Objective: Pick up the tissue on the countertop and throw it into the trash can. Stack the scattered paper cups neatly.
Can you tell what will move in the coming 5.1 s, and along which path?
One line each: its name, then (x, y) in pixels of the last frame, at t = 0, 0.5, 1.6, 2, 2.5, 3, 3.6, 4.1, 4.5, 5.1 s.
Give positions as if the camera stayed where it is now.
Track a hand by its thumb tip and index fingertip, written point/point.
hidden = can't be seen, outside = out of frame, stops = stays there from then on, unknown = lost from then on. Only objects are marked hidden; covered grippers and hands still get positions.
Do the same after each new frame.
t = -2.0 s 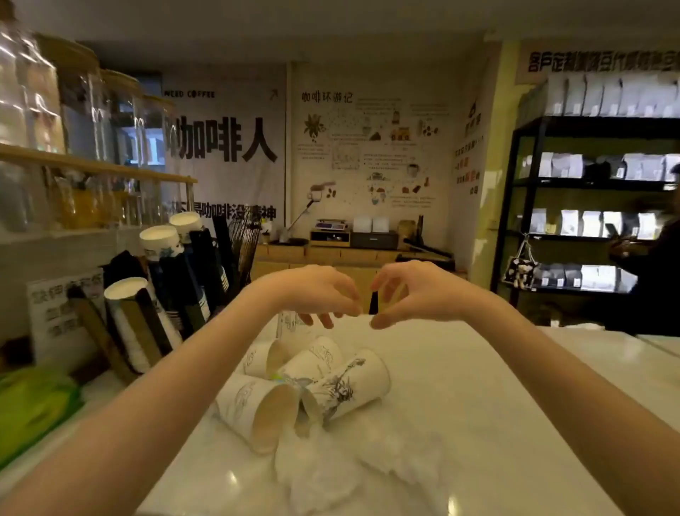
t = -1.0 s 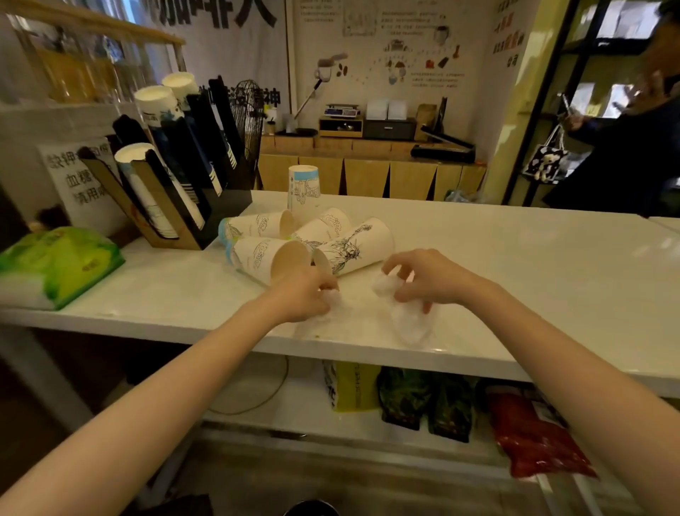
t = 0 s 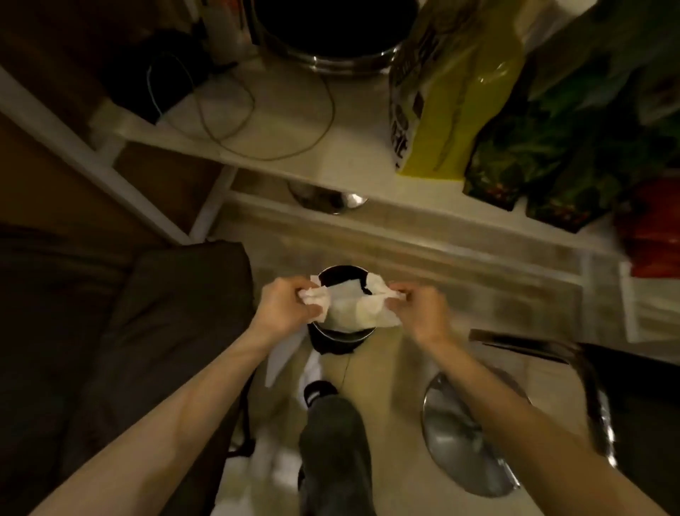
crumpled white tissue: (314, 302) (332, 315) hidden hidden hidden hidden hidden hidden hidden hidden
crumpled white tissue: (378, 304) (355, 302) hidden hidden hidden hidden hidden hidden hidden hidden
left hand: (317, 307)/(316, 286) (332, 312)/(329, 308) (367, 271)/(355, 216) unknown
right hand: (389, 302)/(387, 285) (366, 306)/(368, 299) (381, 244)/(392, 191) unknown

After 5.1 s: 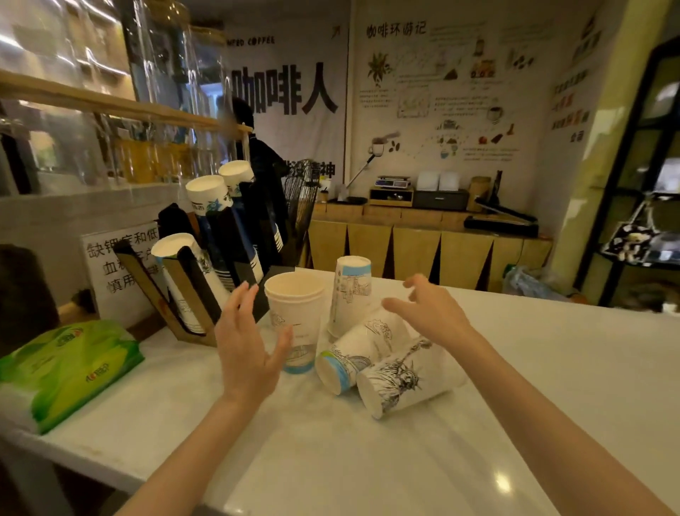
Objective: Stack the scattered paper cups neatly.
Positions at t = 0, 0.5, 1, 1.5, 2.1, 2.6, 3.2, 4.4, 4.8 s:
white paper cup with blue base: (295, 326) (295, 326) (295, 326) (295, 326) (299, 332) (299, 323) (291, 324) (360, 183) (364, 227)
white paper cup with blue base: (361, 351) (372, 345) (371, 327) (301, 222) (294, 278) hidden hidden hidden hidden
paper cup with black plant drawing: (410, 378) (411, 376) (436, 349) (407, 331) (397, 294) (318, 218) (290, 271) hidden hidden
left hand: (289, 315)/(252, 285) (391, 320)/(371, 288) (387, 347)/(358, 283) (326, 245)/(273, 194) (312, 294)/(263, 254) (326, 328)/(291, 292) (323, 325)/(291, 290) (353, 184)/(334, 137) (365, 227)/(351, 186)
right hand: (380, 297)/(402, 281) (408, 328)/(439, 356) (432, 296)/(445, 310) (398, 293)/(413, 270) (387, 277)/(411, 235) (315, 211)/(348, 165) (276, 306)/(296, 252) (352, 248)/(376, 208) (342, 276)/(362, 248)

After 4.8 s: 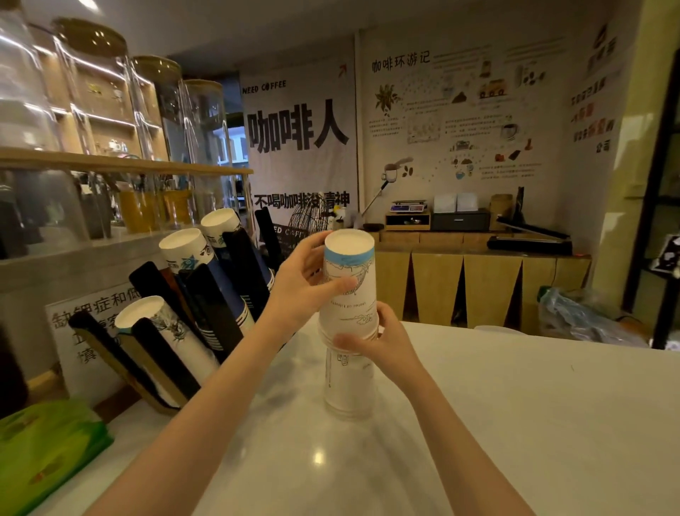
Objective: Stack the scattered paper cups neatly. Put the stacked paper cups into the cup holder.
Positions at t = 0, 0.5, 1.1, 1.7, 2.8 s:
white paper cup with blue base: (350, 285) (342, 334) (343, 332) (307, 286) (66, 292)
short stack of blue-banded paper cups: (350, 381) (350, 381) (345, 390) (229, 338) outside
left hand: (354, 283)/(337, 234) (343, 338)/(324, 303) (353, 383)/(328, 349) (296, 362)/(260, 304) (132, 306)/(122, 276)
right hand: (332, 339)/(358, 300) (330, 390)/(349, 351) (332, 381)/(358, 340) (299, 319)/(306, 311) (175, 299)/(160, 297)

